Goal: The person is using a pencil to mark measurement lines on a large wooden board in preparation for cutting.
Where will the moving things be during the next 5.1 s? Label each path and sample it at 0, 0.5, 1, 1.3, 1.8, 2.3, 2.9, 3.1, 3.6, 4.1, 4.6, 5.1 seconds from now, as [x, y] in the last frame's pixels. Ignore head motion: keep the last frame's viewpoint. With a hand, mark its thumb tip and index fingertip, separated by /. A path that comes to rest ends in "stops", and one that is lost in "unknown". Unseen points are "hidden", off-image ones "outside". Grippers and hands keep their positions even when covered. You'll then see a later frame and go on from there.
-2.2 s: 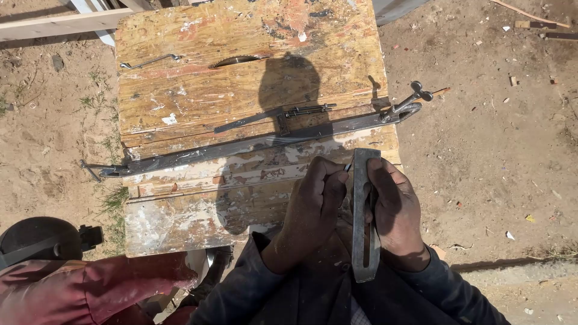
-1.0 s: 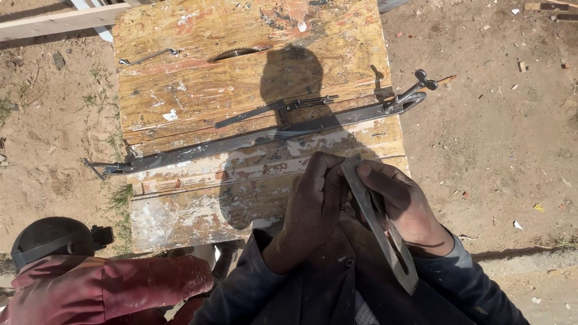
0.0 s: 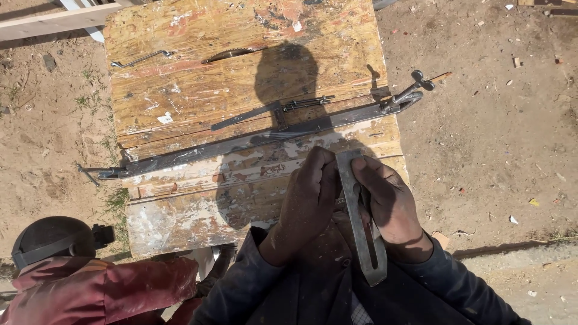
slotted metal plane blade: [361, 217] [368, 222] [368, 225] [399, 199] [366, 218] [379, 223] [377, 229] [370, 226] [375, 223] [395, 208] [366, 217] [376, 227]
left hand: [329, 162]/[341, 170] [329, 163]/[342, 167] [330, 166]/[345, 167] [335, 168]/[349, 165] [328, 165]/[344, 168] [337, 168]/[349, 171] [334, 171]/[344, 174] [333, 171]/[343, 175] [334, 169]/[346, 171] [337, 167]/[347, 173] [334, 165]/[345, 173] [340, 170]/[351, 171]
right hand: [382, 151]/[372, 167] [354, 168]/[345, 184] [360, 171]/[355, 191] [406, 146]/[398, 162] [372, 167]/[364, 184] [361, 170]/[357, 187] [356, 175]/[356, 196] [359, 169]/[354, 189] [355, 170]/[350, 189] [387, 154]/[382, 171] [359, 162]/[353, 179] [355, 173]/[353, 193]

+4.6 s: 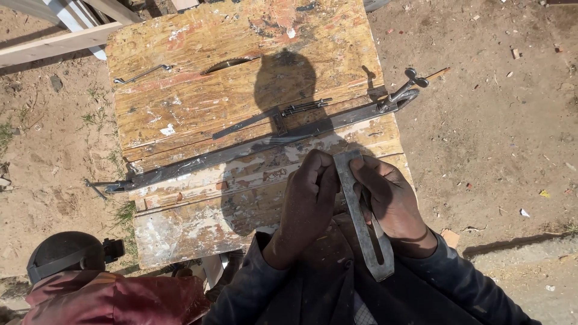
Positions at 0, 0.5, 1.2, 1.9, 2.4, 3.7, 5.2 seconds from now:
slotted metal plane blade: [364, 215] [375, 223] [379, 224] [373, 225] [396, 187] [386, 189] [376, 200]
right hand: [354, 161]/[349, 178] [350, 171]/[351, 192] [359, 169]/[353, 186] [347, 173]/[341, 192] [399, 137]/[392, 158] [396, 142]/[385, 155] [371, 152]/[364, 170]

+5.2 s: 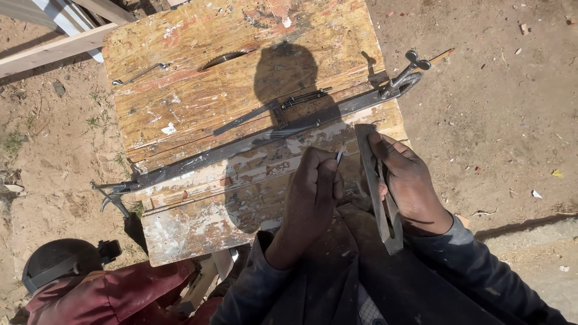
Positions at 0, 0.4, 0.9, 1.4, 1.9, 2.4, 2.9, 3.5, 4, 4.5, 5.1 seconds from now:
slotted metal plane blade: [379, 189] [381, 189] [375, 213] [375, 193] [373, 201] [372, 188] [372, 194] [368, 209] [364, 192] [371, 201] [375, 205]
thin metal file: [339, 159] [336, 161] [335, 164] [333, 168] [324, 151] [334, 159] stops
left hand: [326, 163]/[342, 167] [320, 163]/[338, 160] [326, 162]/[340, 158] [321, 159]/[338, 158] [314, 157]/[327, 153] [320, 164]/[341, 161] [316, 162]/[335, 157] [323, 160]/[341, 161] [321, 161]/[337, 163] [322, 165]/[340, 167] [320, 161]/[341, 153]
right hand: [372, 139]/[365, 158] [379, 145]/[370, 162] [348, 164]/[344, 182] [369, 148]/[362, 167] [360, 155]/[354, 173] [374, 149]/[366, 163] [368, 147]/[360, 160] [354, 160]/[348, 177] [362, 144]/[354, 164] [359, 149]/[355, 170] [355, 153]/[349, 174]

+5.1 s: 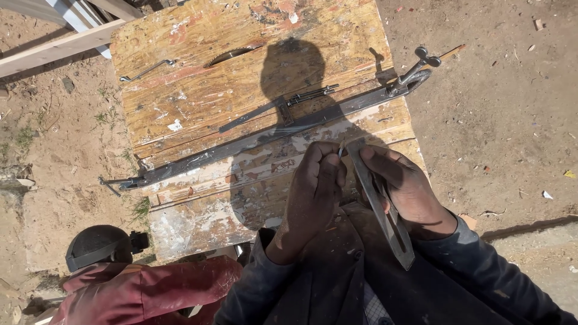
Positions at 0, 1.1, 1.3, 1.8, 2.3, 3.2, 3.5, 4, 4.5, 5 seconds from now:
thin metal file: [340, 153] [342, 153] [337, 157] [325, 193] [326, 190] [327, 185] [328, 185] [326, 193] stops
left hand: [325, 158]/[346, 149] [336, 160]/[342, 137] [336, 164]/[340, 140] [335, 161]/[339, 141] [333, 157]/[340, 138] [330, 155]/[339, 135] [330, 153]/[339, 135] [330, 156]/[339, 137] [331, 157]/[341, 137] [332, 160]/[342, 141]
right hand: [361, 150]/[354, 171] [362, 148]/[356, 168] [353, 148]/[349, 168] [355, 144]/[350, 162] [360, 143]/[353, 159] [350, 147]/[343, 165] [359, 154]/[356, 172] [362, 142]/[355, 160] [345, 146]/[342, 169] [353, 143]/[349, 162]

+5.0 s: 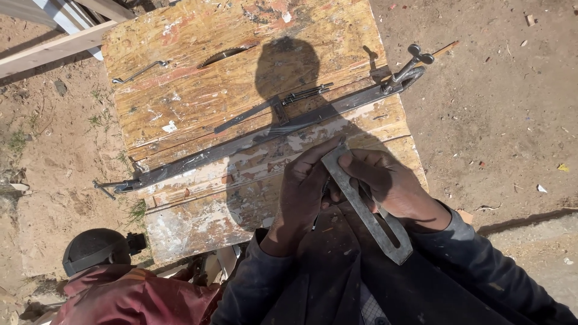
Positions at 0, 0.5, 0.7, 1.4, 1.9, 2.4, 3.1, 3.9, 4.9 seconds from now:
slotted metal plane blade: [368, 204] [366, 208] [365, 203] [362, 185] [369, 192] [365, 198] [364, 199] stops
thin metal file: [323, 192] [322, 191] [322, 188] [323, 177] [323, 169] [323, 185] [322, 188] [324, 188] [323, 195]
left hand: [327, 160]/[337, 140] [321, 160]/[332, 140] [321, 158]/[332, 137] [319, 158]/[330, 138] [321, 154]/[328, 133] [322, 155]/[333, 138] [324, 156]/[332, 137] [328, 157]/[336, 138] [334, 162]/[339, 146]
right hand: [348, 141]/[345, 161] [343, 162]/[341, 180] [340, 148]/[336, 170] [358, 138]/[351, 156] [357, 145]/[352, 154] [348, 146]/[341, 159] [342, 151]/[340, 171] [342, 153]/[337, 169] [339, 146]/[336, 167]

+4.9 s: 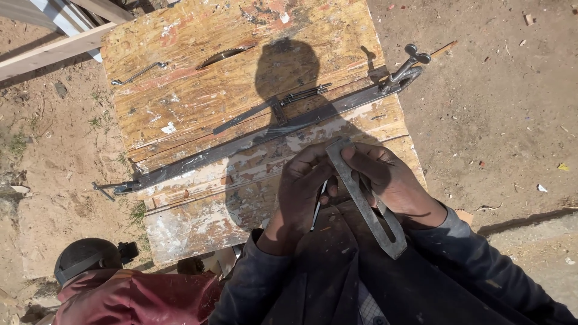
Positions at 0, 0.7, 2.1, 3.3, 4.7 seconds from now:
left hand: [332, 160]/[337, 145] [328, 160]/[331, 143] [329, 157]/[334, 139] [330, 157]/[333, 137] [332, 152]/[336, 131]
right hand: [337, 144]/[334, 165] [345, 144]/[340, 161] [350, 141]/[345, 158] [343, 146]/[339, 165] [343, 158]/[343, 173]

